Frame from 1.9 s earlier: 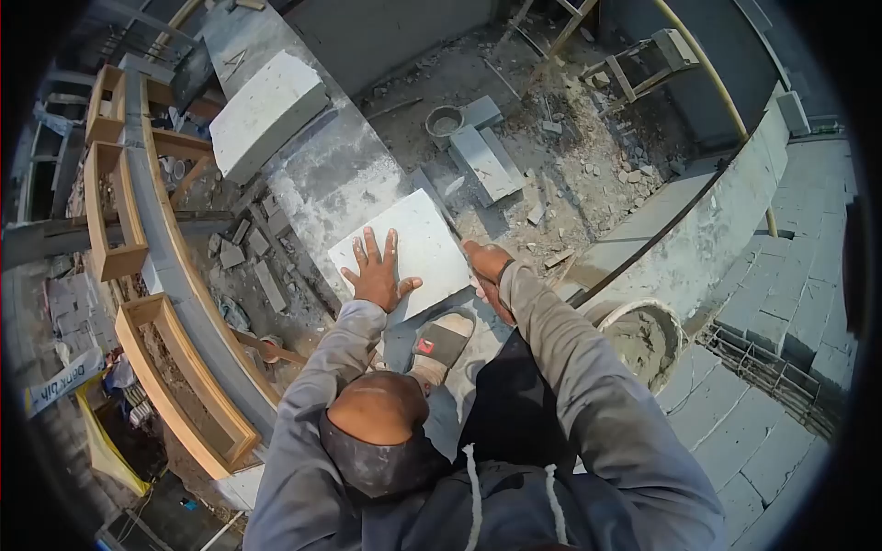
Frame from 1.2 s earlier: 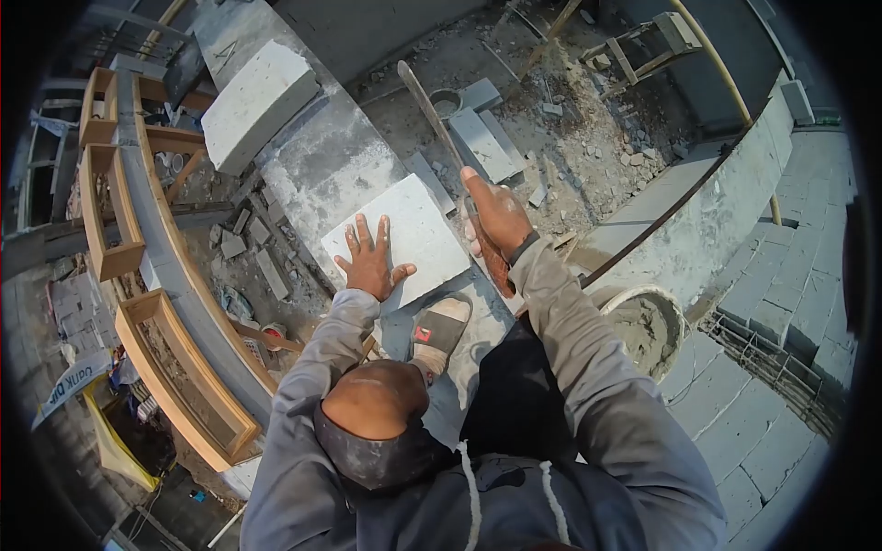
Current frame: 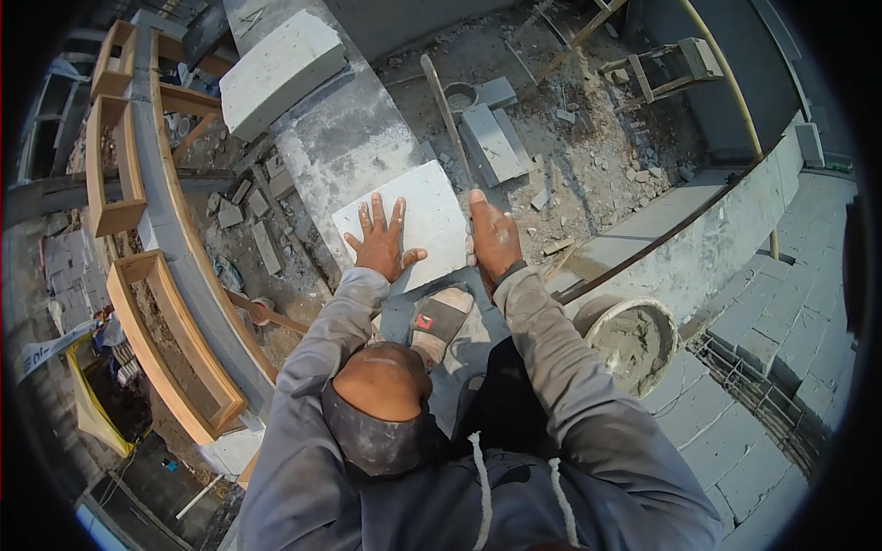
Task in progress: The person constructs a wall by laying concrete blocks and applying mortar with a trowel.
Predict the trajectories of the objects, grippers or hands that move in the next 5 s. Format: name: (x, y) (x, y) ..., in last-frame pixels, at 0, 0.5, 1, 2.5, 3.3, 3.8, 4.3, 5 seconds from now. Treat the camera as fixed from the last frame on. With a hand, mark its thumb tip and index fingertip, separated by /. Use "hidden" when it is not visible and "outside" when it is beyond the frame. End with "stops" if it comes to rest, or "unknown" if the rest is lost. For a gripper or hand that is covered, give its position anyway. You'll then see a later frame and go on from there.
white cut concrete block: hidden (414, 225) hidden hidden (416, 231) (416, 241) (416, 257) (449, 203)
machete with wooden handle: (458, 149) (463, 199) (463, 195) (494, 127) (500, 256) (491, 259) (493, 256) (536, 123)
right hand: (485, 191)/(472, 221) (478, 194)/(474, 232) (479, 204)/(480, 241) (515, 162)/(491, 204) (473, 262)/(473, 277) (478, 255)/(467, 266) (475, 258)/(472, 272) (545, 214)/(544, 210)

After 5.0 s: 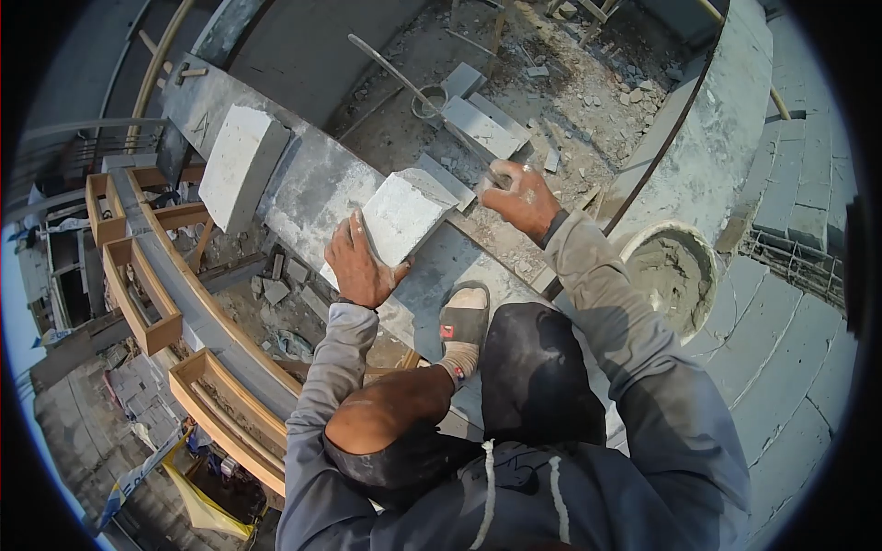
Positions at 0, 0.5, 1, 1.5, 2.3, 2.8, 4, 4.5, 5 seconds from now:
machete with wooden handle: (434, 110) (419, 149) (439, 189) (420, 176) (441, 192) (448, 191) (460, 165) (468, 185) (472, 210)
right hand: (484, 192)/(489, 186) (471, 233)/(482, 224) (476, 237)/(490, 231) (472, 230)/(478, 221) (480, 234)/(490, 227) (486, 240)/(490, 222) (495, 226)/(504, 219) (506, 245)/(510, 236) (508, 262)/(516, 259)

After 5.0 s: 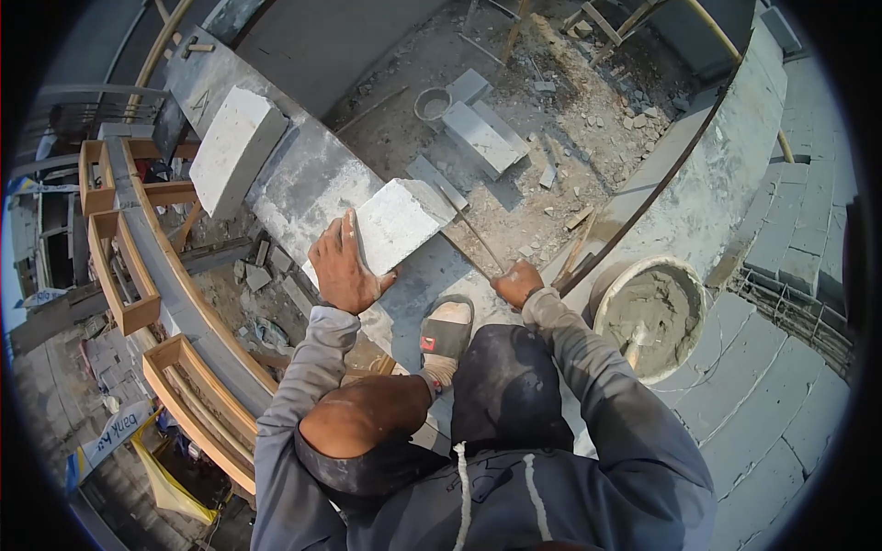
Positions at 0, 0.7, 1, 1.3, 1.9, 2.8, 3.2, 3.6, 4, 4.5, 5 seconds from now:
machete with wooden handle: (466, 223) (449, 171) (442, 201) (447, 165) (440, 161) (447, 214) (521, 283) (570, 379) (564, 384) (557, 397) hidden
right hand: (497, 280)/(505, 277) (477, 243)/(486, 236) (476, 260)/(483, 252) (482, 246)/(492, 233) (483, 253)/(492, 241) (477, 267)/(488, 265) (535, 344)/(545, 334) (572, 425)/(582, 421) (569, 433)/(579, 426) (573, 434)/(581, 425) (637, 377)/(618, 389)

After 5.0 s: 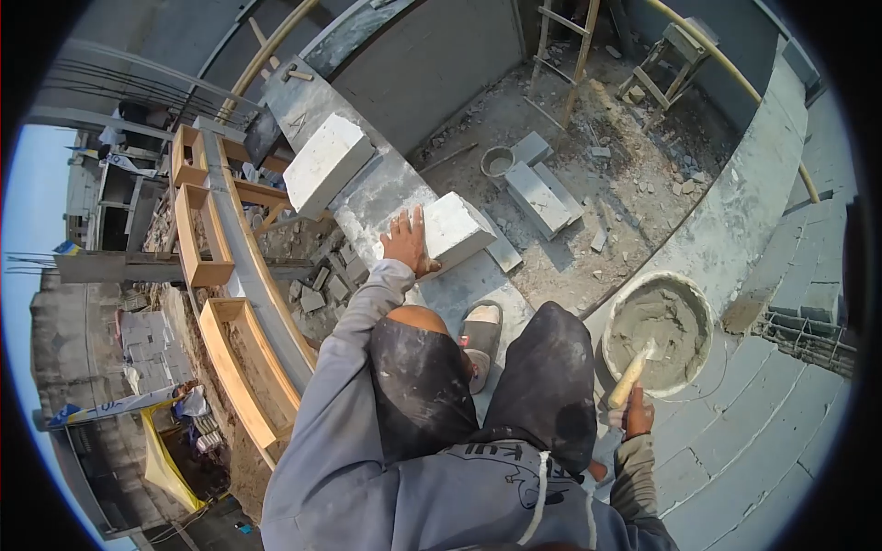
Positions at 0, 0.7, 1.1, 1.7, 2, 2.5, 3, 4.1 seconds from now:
white cut concrete block: (449, 231) (411, 244) (313, 322) (164, 356) (141, 314) (128, 217) (146, 169) (191, 95)
white mortar bucket: (657, 333) (656, 336) (650, 335) (624, 311) (598, 271) (403, 96) (316, 47) (307, 32)
left hand: (438, 267)/(416, 207) (417, 280)/(385, 227) (315, 364)/(278, 331) (169, 406)/(142, 354) (136, 338)/(129, 323) (120, 235)/(118, 232) (141, 176)/(133, 191) (185, 96)/(178, 109)
right hand: (642, 381)/(626, 396) (704, 337)/(696, 342) (689, 330)/(683, 343) (734, 282)/(737, 313) (709, 208)/(713, 237) (473, 34)/(463, 52) (331, 19)/(331, 30) (314, 17)/(324, 20)

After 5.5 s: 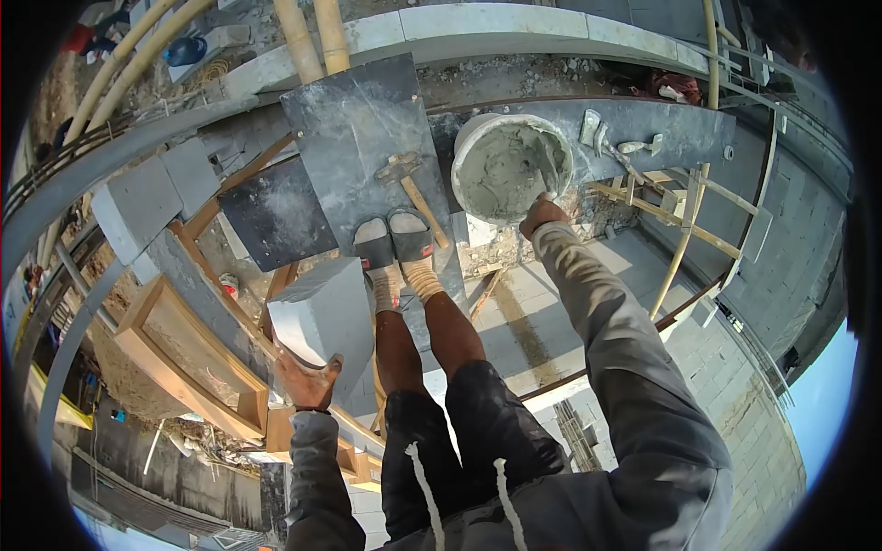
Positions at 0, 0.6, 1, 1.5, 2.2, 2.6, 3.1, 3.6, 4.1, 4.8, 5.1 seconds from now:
white cut concrete block: (325, 318) (315, 332) (317, 338) (266, 298) (256, 236) (258, 227) (261, 234) (259, 243) stops
trowel with wooden handle: (549, 186) (495, 215) (520, 222) (415, 234) (136, 194) (139, 195) (169, 188) (101, 234) (124, 260) (142, 261) (143, 249)
left hand: (336, 362)/(279, 340) (329, 368)/(275, 348) (332, 373)/(277, 353) (291, 331)/(233, 319) (290, 250)/(245, 265) (273, 254)/(255, 259) (276, 252)/(254, 259) (294, 247)/(247, 267) (296, 239)/(249, 264) (289, 246)/(249, 263) (272, 257)/(250, 261)
right hand: (529, 219)/(544, 201) (497, 240)/(498, 214) (521, 248)/(519, 218) (447, 289)/(446, 251) (159, 207)/(144, 190) (174, 197)/(159, 191) (214, 187)/(188, 181) (115, 243)/(124, 204) (146, 255)/(148, 228) (161, 233)/(154, 227) (160, 221)/(148, 208)

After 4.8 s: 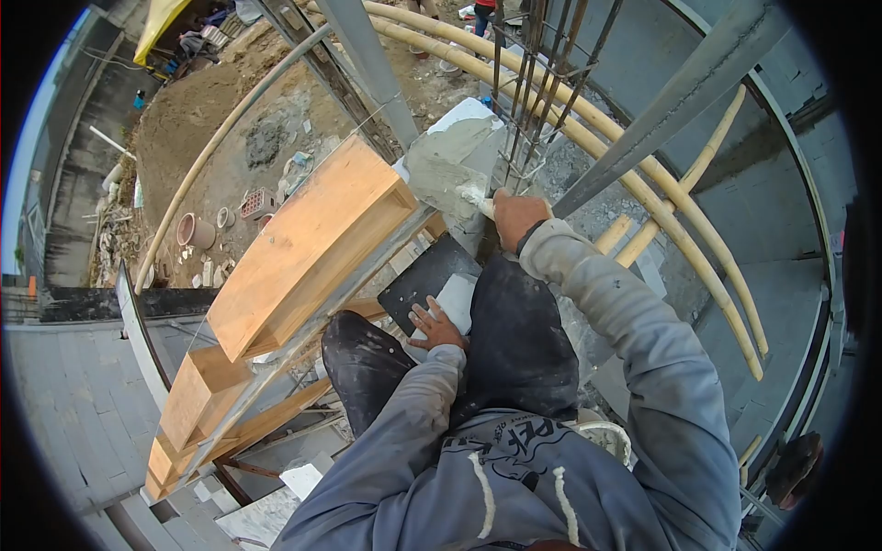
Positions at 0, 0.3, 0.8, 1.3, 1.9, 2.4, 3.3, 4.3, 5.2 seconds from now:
trowel with wooden handle: (462, 190) (494, 201) (451, 177) (479, 211) (448, 192) (490, 200) (468, 207) (655, 454) (606, 467)
left hand: (456, 334)/(427, 298) (443, 322)/(429, 298) (453, 330)/(427, 298) (461, 336)/(429, 299) (460, 334)/(428, 300) (455, 331)/(429, 300) (443, 324)/(429, 298) (438, 319)/(426, 302) unknown
right hand: (505, 220)/(506, 209) (546, 233)/(547, 214) (483, 212)/(483, 192) (526, 242)/(530, 222) (486, 228)/(491, 213) (526, 241)/(535, 225) (508, 251)/(508, 229) (646, 497)/(653, 489) (591, 482)/(596, 482)

